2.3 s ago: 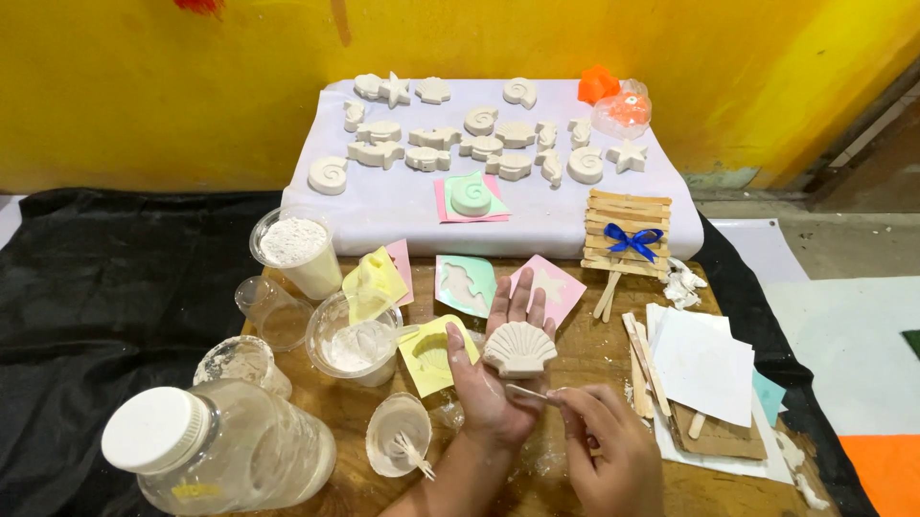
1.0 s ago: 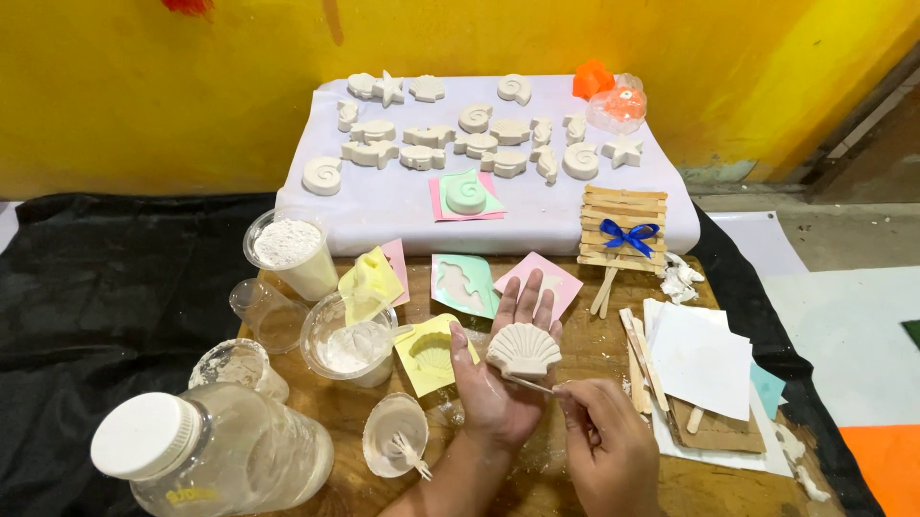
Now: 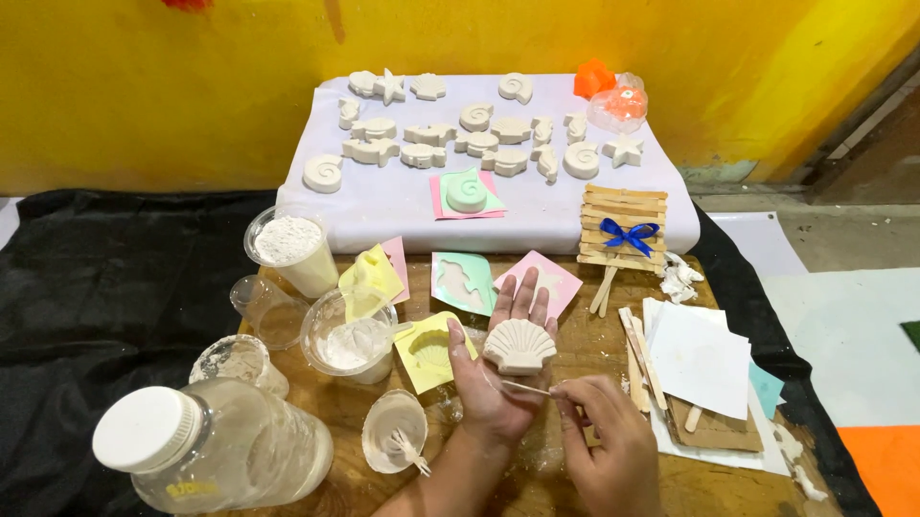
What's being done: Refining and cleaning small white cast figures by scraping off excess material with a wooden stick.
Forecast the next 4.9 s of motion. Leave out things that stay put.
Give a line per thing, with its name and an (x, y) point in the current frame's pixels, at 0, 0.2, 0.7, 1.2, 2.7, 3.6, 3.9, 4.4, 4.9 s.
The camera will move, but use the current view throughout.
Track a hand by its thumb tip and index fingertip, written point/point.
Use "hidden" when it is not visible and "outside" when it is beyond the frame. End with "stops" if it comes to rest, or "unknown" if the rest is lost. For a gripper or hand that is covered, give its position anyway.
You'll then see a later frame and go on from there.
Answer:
left hand: (448, 316)/(512, 275) (449, 316)/(514, 274) (445, 319)/(509, 271) (440, 324)/(497, 275) (436, 332)/(484, 276) (440, 341)/(481, 280) stops
right hand: (562, 405)/(551, 395) (561, 397)/(554, 389) (558, 404)/(548, 395) (552, 410)/(547, 401) (550, 407)/(541, 401) (567, 427)/(553, 412) stops

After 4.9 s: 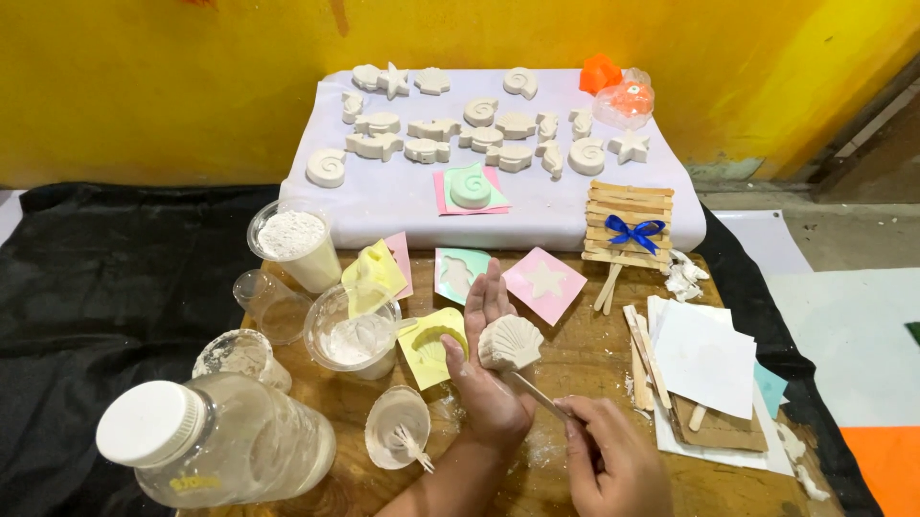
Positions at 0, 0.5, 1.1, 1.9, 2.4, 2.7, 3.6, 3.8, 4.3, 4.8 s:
white plaster scallop shell: (510, 342) (510, 342) (513, 341) (520, 340) (522, 341) stops
wooden craft stick: (542, 396) (538, 400) (537, 396) (546, 376) stops
left hand: (443, 338)/(482, 278) (444, 336)/(482, 277) (443, 332)/(486, 276) (452, 315)/(506, 273) (454, 315)/(507, 276) (456, 313)/(511, 274) (456, 313)/(510, 273) (456, 314)/(510, 274) (457, 314)/(511, 274) (462, 314)/(519, 274)
right hand: (571, 424)/(555, 408) (566, 425)/(549, 409) (572, 422)/(546, 400) (579, 388)/(569, 380) (586, 395)/(572, 386) (575, 390)/(563, 381) stops

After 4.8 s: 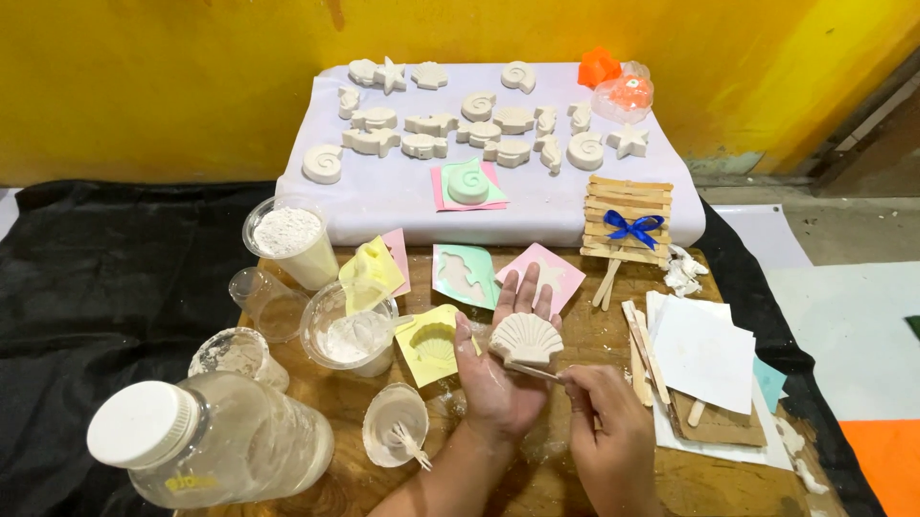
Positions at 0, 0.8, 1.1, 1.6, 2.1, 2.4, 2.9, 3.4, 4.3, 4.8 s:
wooden craft stick: (540, 373) (540, 374) (541, 372) (551, 373) (568, 372) (562, 379) (546, 378) stops
right hand: (572, 388)/(558, 378) (574, 388)/(562, 381) (578, 390)/(566, 375) (590, 388)/(574, 377) (605, 383)/(588, 375) (598, 383)/(585, 380) (582, 390)/(567, 380) (578, 386)/(568, 378) (579, 392)/(570, 376) (583, 392)/(573, 383)

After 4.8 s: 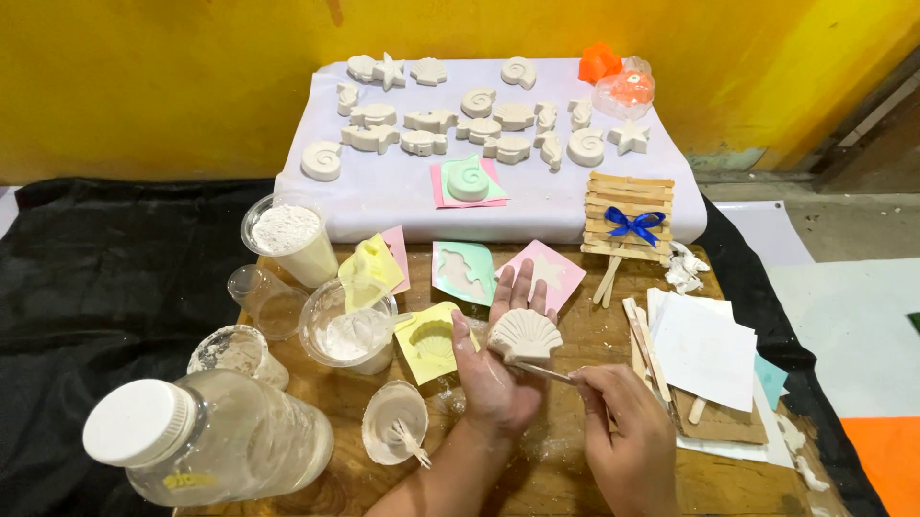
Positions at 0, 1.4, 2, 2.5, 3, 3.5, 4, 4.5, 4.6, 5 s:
wooden craft stick: (549, 373) (543, 376) (544, 375) (539, 379) (544, 375) (537, 378) (538, 374) (579, 385) (567, 369) (533, 314)
left hand: (452, 308)/(509, 266) (451, 310)/(507, 267) (451, 309)/(509, 267) (452, 309)/(509, 268) (451, 308)/(509, 266) (452, 308)/(508, 267) (452, 308)/(511, 266) (467, 307)/(536, 262) (480, 307)/(535, 263) (502, 320)/(526, 262)
right hand: (584, 390)/(573, 382) (574, 393)/(565, 387) (575, 392)/(565, 384) (569, 394)/(559, 386) (571, 390)/(561, 383) (570, 394)/(555, 384) (571, 388)/(560, 379) (622, 391)/(605, 385) (622, 366)/(609, 367) (558, 287)/(560, 292)

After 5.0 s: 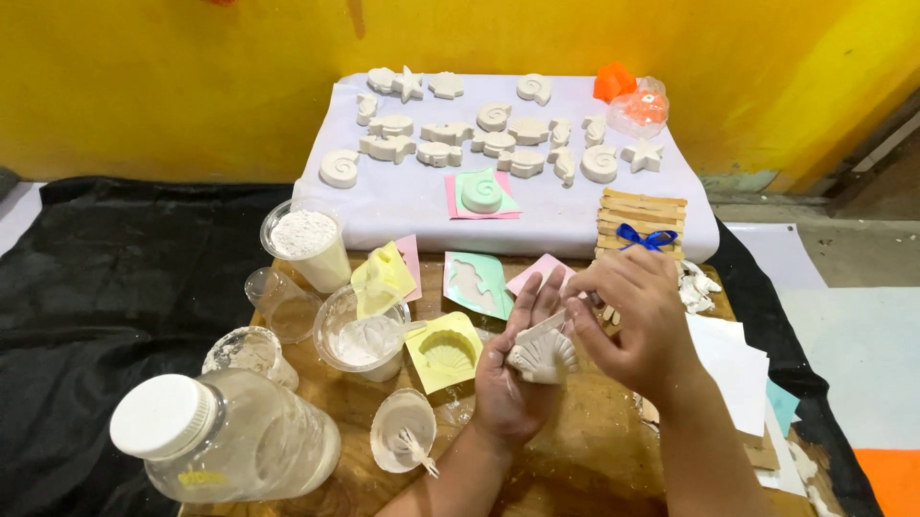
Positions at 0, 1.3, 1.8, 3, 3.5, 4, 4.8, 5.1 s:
wooden craft stick: (548, 325) (560, 347) (553, 351) (552, 353) (546, 354) (542, 351) stops
left hand: (515, 330)/(540, 273) (482, 325)/(526, 273) (482, 323)/(529, 273) (480, 320)/(534, 276) (478, 318)/(532, 273) (469, 320)/(511, 279) stops
right hand: (573, 299)/(574, 304) (595, 322)/(602, 345) (590, 326)/(593, 348) (584, 325)/(590, 342) (581, 322)/(578, 342) (581, 320)/(577, 347) (570, 329)/(567, 346) (570, 329)/(567, 347)

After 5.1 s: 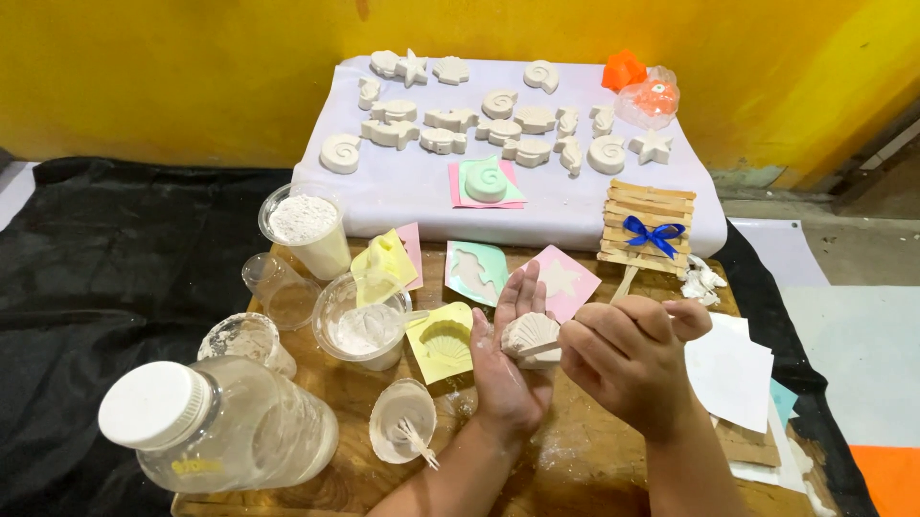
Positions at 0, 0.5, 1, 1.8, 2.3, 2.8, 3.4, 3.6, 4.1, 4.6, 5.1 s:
wooden craft stick: (543, 348) (539, 344) (536, 351) (540, 343) (543, 340) (558, 335) (544, 337) (553, 332) (547, 335) (551, 337) (558, 334)
right hand: (577, 323)/(573, 341) (576, 317)/(568, 334) (569, 327)/(566, 341) (586, 307)/(580, 335) (586, 308)/(580, 328) (594, 306)/(596, 322) (584, 311)/(583, 328) (591, 310)/(591, 327) (587, 310)/(586, 328) (594, 312)/(592, 330) (601, 312)/(601, 328)

